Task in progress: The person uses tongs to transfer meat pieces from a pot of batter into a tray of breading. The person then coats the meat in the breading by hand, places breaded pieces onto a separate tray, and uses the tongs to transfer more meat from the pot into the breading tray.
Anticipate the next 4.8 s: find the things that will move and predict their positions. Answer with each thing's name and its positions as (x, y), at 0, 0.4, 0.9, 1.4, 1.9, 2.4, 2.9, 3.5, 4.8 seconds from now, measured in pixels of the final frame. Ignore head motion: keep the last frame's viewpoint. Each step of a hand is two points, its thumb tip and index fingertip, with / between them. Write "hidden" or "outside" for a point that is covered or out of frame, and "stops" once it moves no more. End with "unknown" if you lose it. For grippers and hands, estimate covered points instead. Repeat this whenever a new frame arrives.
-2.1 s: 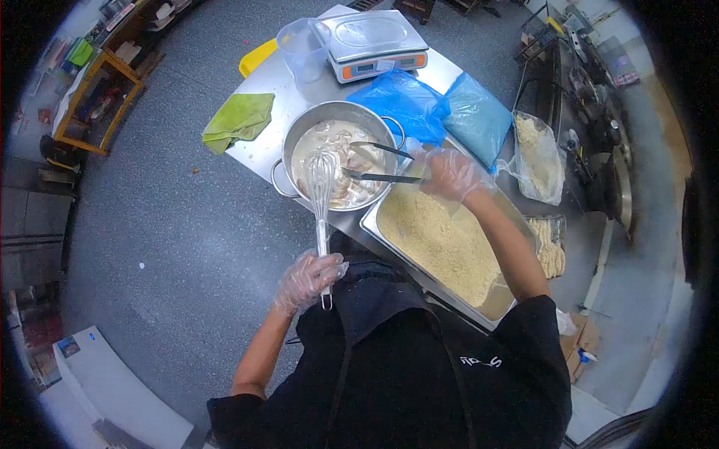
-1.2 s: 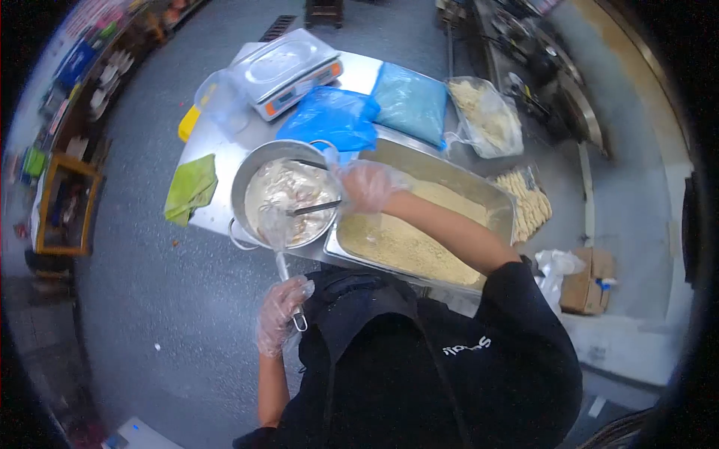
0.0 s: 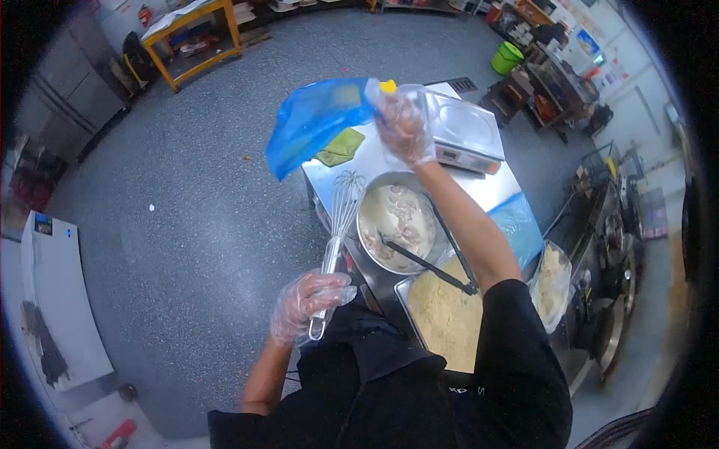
metal whisk: (335, 239) (296, 226) (332, 149) (340, 165) stops
black tongs: (438, 260) (438, 260) (438, 260) (433, 242) (443, 235) (435, 232) (479, 231) (482, 231) (498, 248)
empty blue plastic bag: (318, 119) (320, 148) stops
battered meat piece: hidden hidden hidden hidden hidden (399, 236) (416, 218) (413, 217) (419, 225)
left hand: (339, 306)/(339, 299) (308, 283)/(308, 275) (340, 179)/(343, 169) (327, 207)/(329, 194) (286, 299)/(285, 296) (291, 311)/(291, 308) (290, 312)/(288, 310) (296, 303)/(294, 301) (297, 305)/(295, 302)
right hand: (382, 113)/(376, 100) (390, 144)/(390, 144) (441, 198)/(443, 185) (434, 264)/(453, 228) (463, 224)/(465, 221) (450, 225)/(455, 226) (514, 235)/(509, 215) (506, 242)/(503, 222) (507, 252)/(505, 232)

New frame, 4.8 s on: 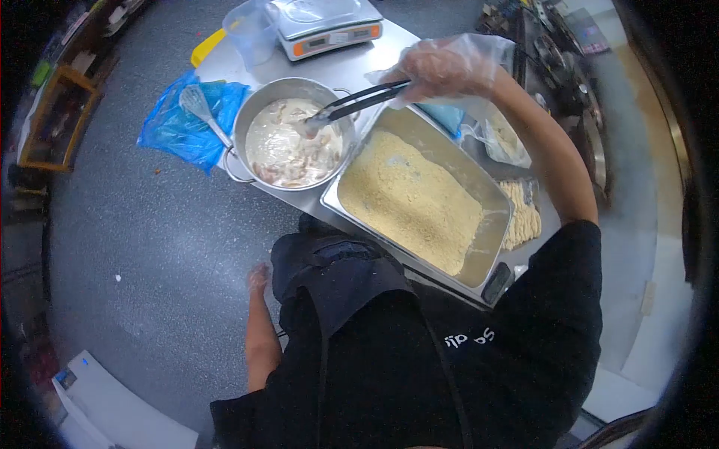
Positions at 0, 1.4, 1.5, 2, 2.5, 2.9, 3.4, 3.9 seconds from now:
black tongs: (362, 100) (448, 184) (434, 158) (336, 127) (348, 98) (350, 100) (351, 100) (376, 105)
battered meat piece: (306, 127) (395, 197) stops
battered meat piece: hidden hidden hidden (315, 152) (301, 132) (296, 133) (301, 133) (313, 131)
right hand: (408, 100)/(392, 79) (482, 189)/(479, 177) (475, 166)/(462, 146) (360, 107)/(367, 103) (407, 84)/(390, 64) (418, 90)/(397, 68) (414, 95)/(396, 72) (436, 105)/(419, 83)

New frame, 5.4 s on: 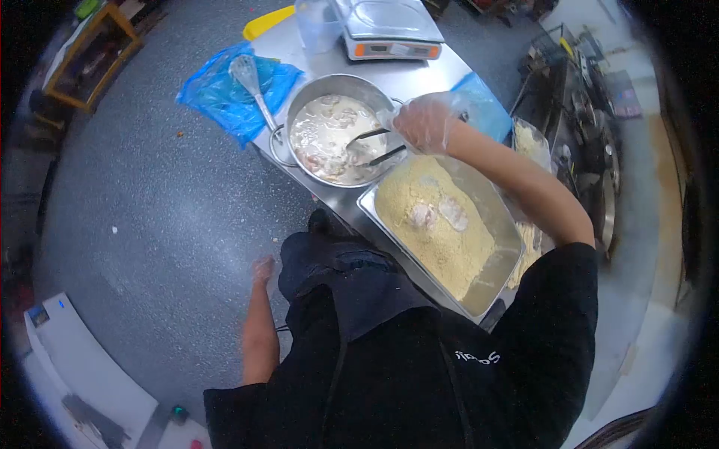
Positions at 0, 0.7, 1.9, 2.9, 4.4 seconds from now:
black tongs: (384, 144) (406, 122) (385, 141) (399, 112) (440, 120)
right hand: (412, 130)/(414, 129) (458, 117)/(449, 105) (407, 152)/(392, 125) (442, 136)/(435, 111) (482, 142)/(476, 115)

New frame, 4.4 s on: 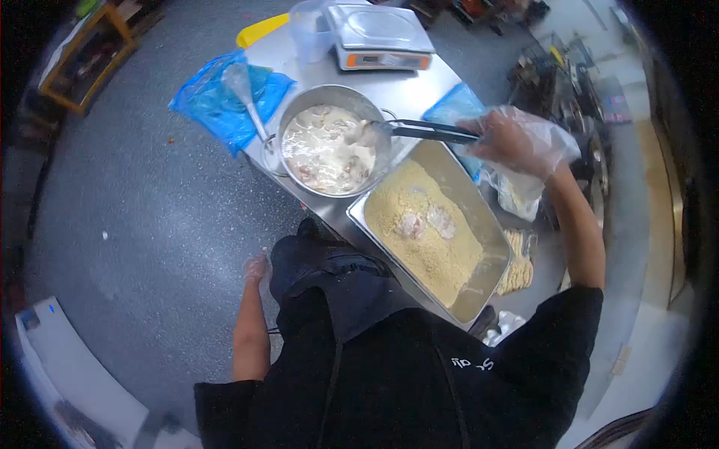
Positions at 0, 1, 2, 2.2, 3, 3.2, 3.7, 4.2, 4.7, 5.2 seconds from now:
black tongs: (429, 131) (499, 221) (380, 154) (386, 128) (394, 132) (389, 120) (382, 138) (398, 129) (378, 139) (349, 140)
battered meat piece: (359, 135) (436, 250) stops
left hand: (264, 260)/(263, 261) (272, 235)/(273, 235) (261, 263)/(261, 263) (261, 248)/(261, 248) (262, 269)/(259, 271) (264, 262)/(261, 264) (263, 271)/(262, 268) stops
right hand: (470, 153)/(464, 127) (536, 248)/(536, 220) (433, 148)/(425, 134) (442, 136)/(426, 117) (449, 133)/(435, 109) (436, 119)/(415, 106) (429, 149)/(427, 132) (446, 141)/(435, 115) (420, 144)/(417, 137) (379, 133)/(369, 121)

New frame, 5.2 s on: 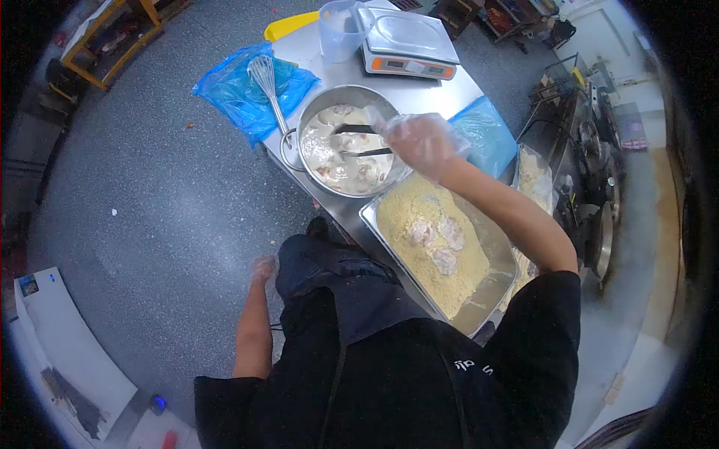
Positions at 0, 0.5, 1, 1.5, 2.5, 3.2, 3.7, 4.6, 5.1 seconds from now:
black tongs: (368, 141) (390, 119) (414, 155) stops
left hand: (271, 262)/(270, 263) (272, 266)/(273, 265) (281, 224)/(282, 223) (411, 262)/(403, 254) (443, 271)/(437, 270) (479, 287)/(484, 275) (458, 291)/(468, 283) (468, 271)/(468, 271) (453, 276)/(457, 271)
right hand: (399, 137)/(390, 124) (435, 134)/(412, 104) (483, 180)/(495, 159) (447, 288)/(457, 292) (443, 270)/(437, 275) (468, 287)/(471, 285) (465, 306)/(471, 303) (475, 305)/(471, 309) (475, 291)/(487, 288)

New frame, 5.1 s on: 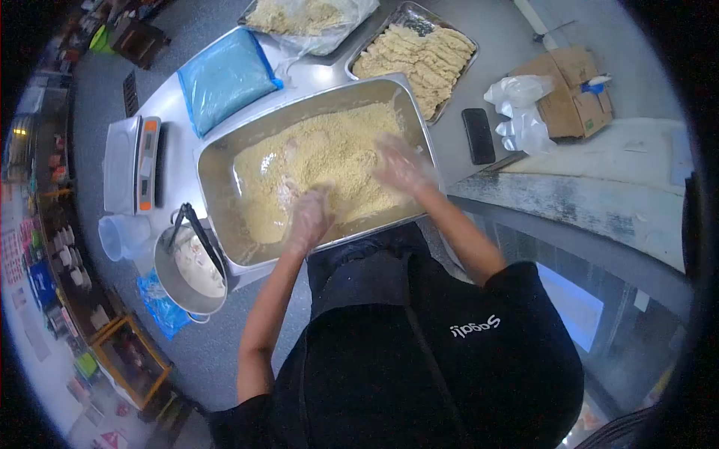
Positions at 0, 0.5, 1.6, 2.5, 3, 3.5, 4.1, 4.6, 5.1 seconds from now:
battered meat piece: hidden hidden hidden (326, 180) (319, 182) (405, 25) (407, 27) (387, 38) (387, 38)
left hand: (330, 203)/(329, 192) (345, 202)/(336, 199) (344, 199)/(334, 200) (327, 191)/(310, 174) (304, 177)/(290, 171) (290, 210)/(286, 216) (279, 206)/(278, 211) (317, 221)/(308, 228) (297, 216)/(294, 220)
right hand: (375, 162)/(380, 140) (373, 177)/(378, 167) (329, 174)/(321, 169) (337, 126)/(323, 132) (345, 183)/(331, 170) (423, 24)/(415, 23) (419, 2)/(418, 7) (344, 181)/(356, 167) (297, 210)/(299, 191)

